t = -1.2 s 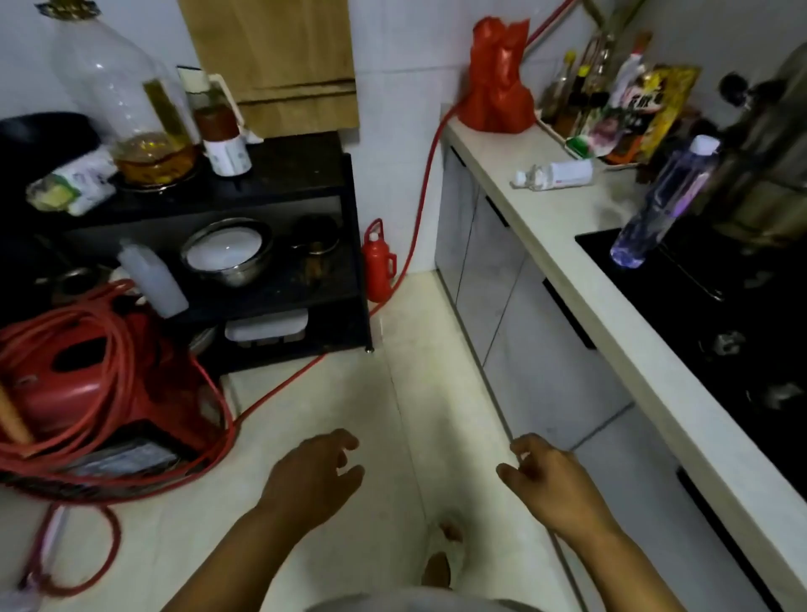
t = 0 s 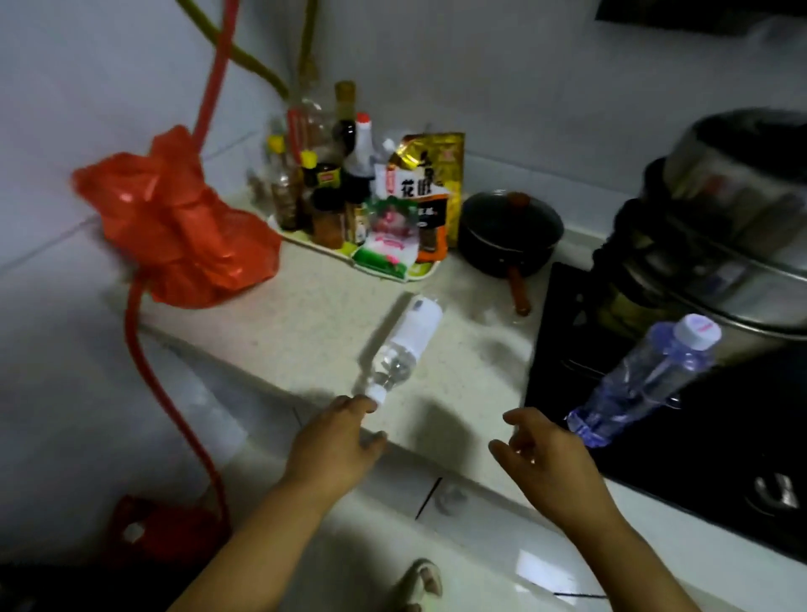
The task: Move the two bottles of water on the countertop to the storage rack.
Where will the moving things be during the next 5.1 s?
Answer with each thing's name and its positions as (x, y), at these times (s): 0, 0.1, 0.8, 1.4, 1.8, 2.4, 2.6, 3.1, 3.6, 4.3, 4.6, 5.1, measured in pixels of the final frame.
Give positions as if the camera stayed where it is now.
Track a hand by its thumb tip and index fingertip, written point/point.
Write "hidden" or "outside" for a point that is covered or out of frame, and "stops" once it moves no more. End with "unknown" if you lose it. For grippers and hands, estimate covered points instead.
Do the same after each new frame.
clear water bottle with white and red label: (405, 347) (405, 347) (418, 303) (469, 318) (469, 323) (464, 323) (482, 334) (756, 547) outside hidden hidden hidden
purple-tinted water bottle: (641, 382) (641, 382) (641, 382) (641, 382) (641, 382) (630, 394) (635, 419) outside hidden hidden hidden hidden
left hand: (386, 427)/(378, 396) (402, 395)/(393, 365) (402, 321)/(410, 285) (506, 287)/(493, 269) (513, 308)/(499, 288) (483, 342)/(483, 288) (503, 347)/(508, 298) outside outside unknown
right hand: (489, 440)/(501, 413) (498, 416)/(512, 392) (483, 346)/(501, 338) (561, 342)/(583, 336) (621, 367)/(678, 382) (607, 359)/(677, 361) (626, 378)/(700, 382) outside unknown

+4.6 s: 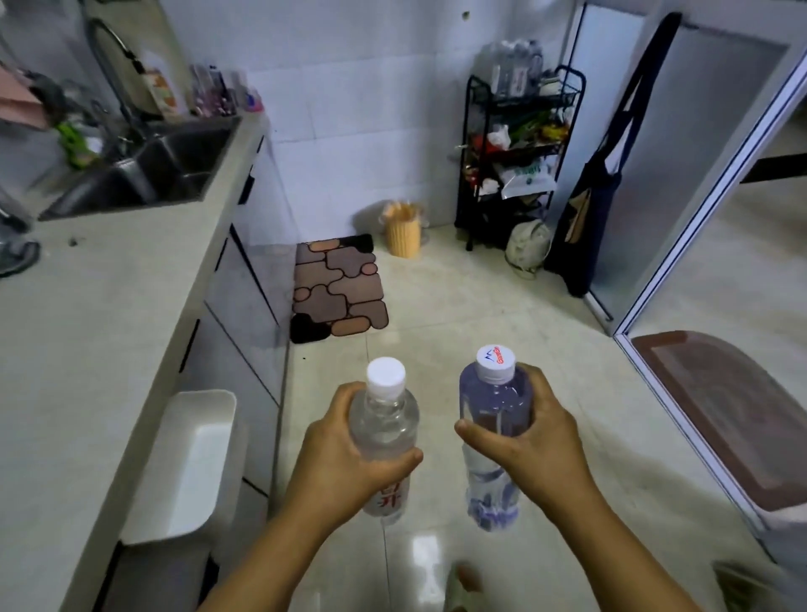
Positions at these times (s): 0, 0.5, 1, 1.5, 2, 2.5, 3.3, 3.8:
clear water bottle with white and red label: (385, 442) (411, 218) (440, 119) (474, 61) (486, 30) (485, 43) (484, 64) (485, 62)
purple-tinted water bottle: (494, 438) (481, 207) (482, 115) (504, 55) (512, 30) (500, 48) (494, 57) (494, 72)
left hand: (423, 455)/(381, 387) (433, 223)/(410, 195) (454, 123)/(442, 106) (486, 60)/(476, 54) (493, 34)/(488, 22) (492, 49)/(488, 36) (492, 62)/(488, 64) (487, 66)/(491, 58)
right hand: (455, 426)/(496, 365) (461, 208)/(484, 177) (469, 115)/(489, 99) (494, 58)/(508, 43) (504, 31)/(519, 22) (493, 55)/(505, 45) (486, 61)/(501, 55) (487, 76)/(497, 78)

